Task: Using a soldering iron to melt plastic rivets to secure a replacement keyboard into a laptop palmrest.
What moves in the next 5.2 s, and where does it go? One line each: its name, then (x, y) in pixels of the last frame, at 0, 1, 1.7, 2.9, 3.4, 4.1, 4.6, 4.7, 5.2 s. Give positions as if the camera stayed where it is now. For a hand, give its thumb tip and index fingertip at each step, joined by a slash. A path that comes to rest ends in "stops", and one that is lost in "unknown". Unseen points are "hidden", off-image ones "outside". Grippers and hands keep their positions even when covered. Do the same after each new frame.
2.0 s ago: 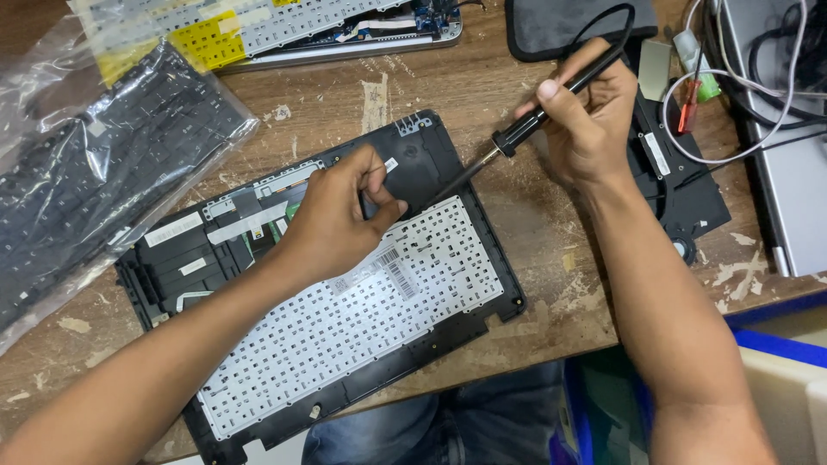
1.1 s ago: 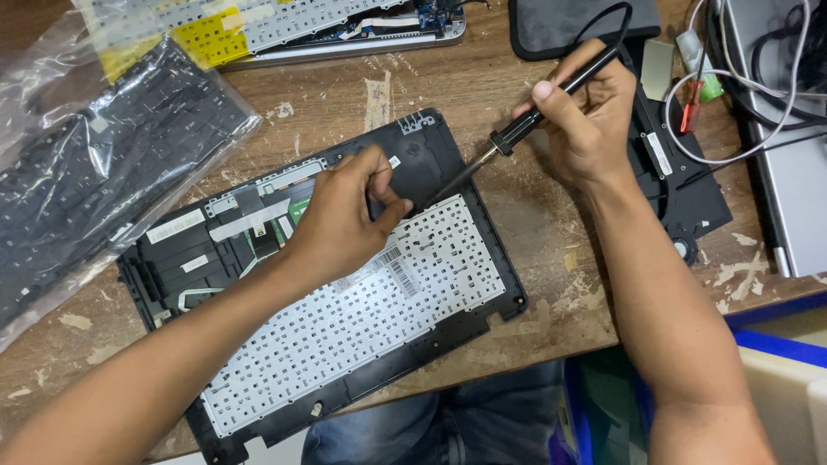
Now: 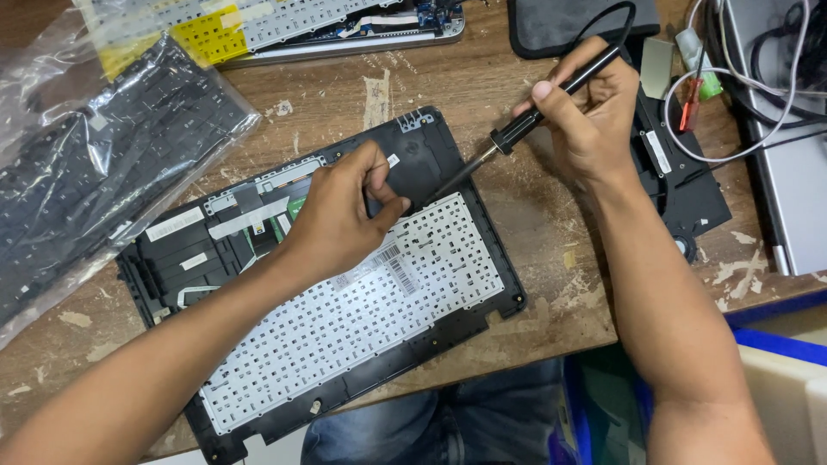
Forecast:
right hand: (533, 85)/(551, 87) (554, 76)/(572, 82) (536, 84)/(552, 87) (533, 86)/(548, 91) (534, 82)/(548, 87) stops

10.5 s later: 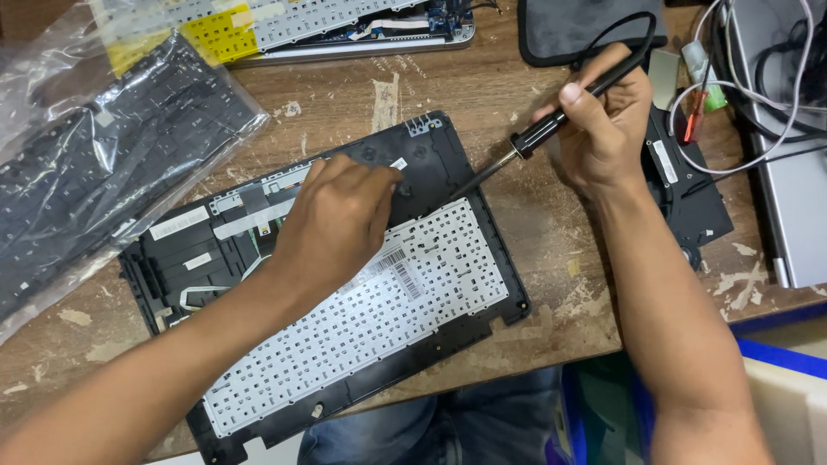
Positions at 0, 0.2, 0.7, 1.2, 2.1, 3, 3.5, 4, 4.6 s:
left hand: (393, 189)/(398, 182) (392, 261)/(384, 230) (410, 272)/(406, 229) (411, 267)/(406, 206) stops
right hand: (564, 87)/(578, 91) (559, 89)/(575, 96) (556, 88)/(574, 95) (553, 91)/(569, 95) (548, 92)/(565, 97) (553, 89)/(567, 96) (548, 90)/(565, 97) stops

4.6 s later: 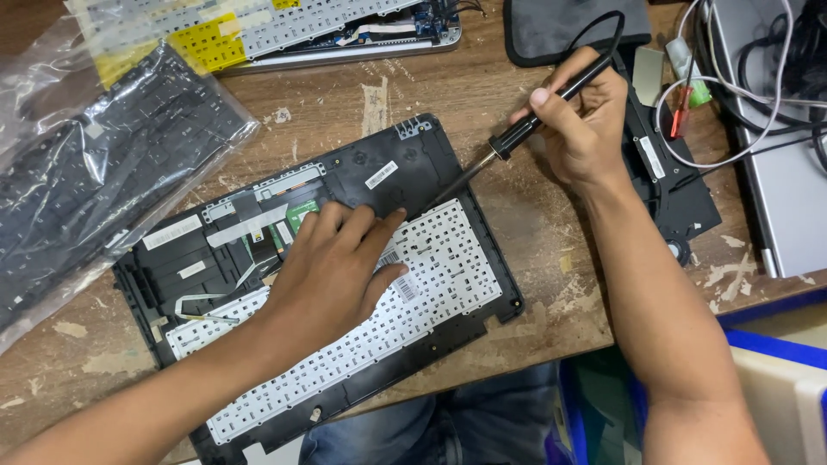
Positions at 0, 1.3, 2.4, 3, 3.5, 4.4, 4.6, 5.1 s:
black soldering iron: (518, 132) (540, 123) (539, 123) (533, 126) (493, 141) (488, 150) (493, 152) (510, 154)
black laptop palmrest with silver-backed keyboard: (320, 289) (320, 289) (320, 289) (306, 311) (266, 330) (259, 338) stops
left hand: (405, 268)/(401, 213) (400, 261)/(408, 217) (392, 247)/(388, 226) (378, 255)/(354, 254) (337, 260)/(290, 260) (318, 221)/(323, 226) (348, 228)/(348, 229) (363, 225)/(385, 218)
right hand: (532, 91)/(548, 95) (562, 78)/(579, 83) (561, 74)/(575, 83) (552, 79)/(567, 87) (512, 102)/(524, 104) (505, 110)/(520, 110) (512, 112)/(524, 114) (525, 106)/(537, 110)

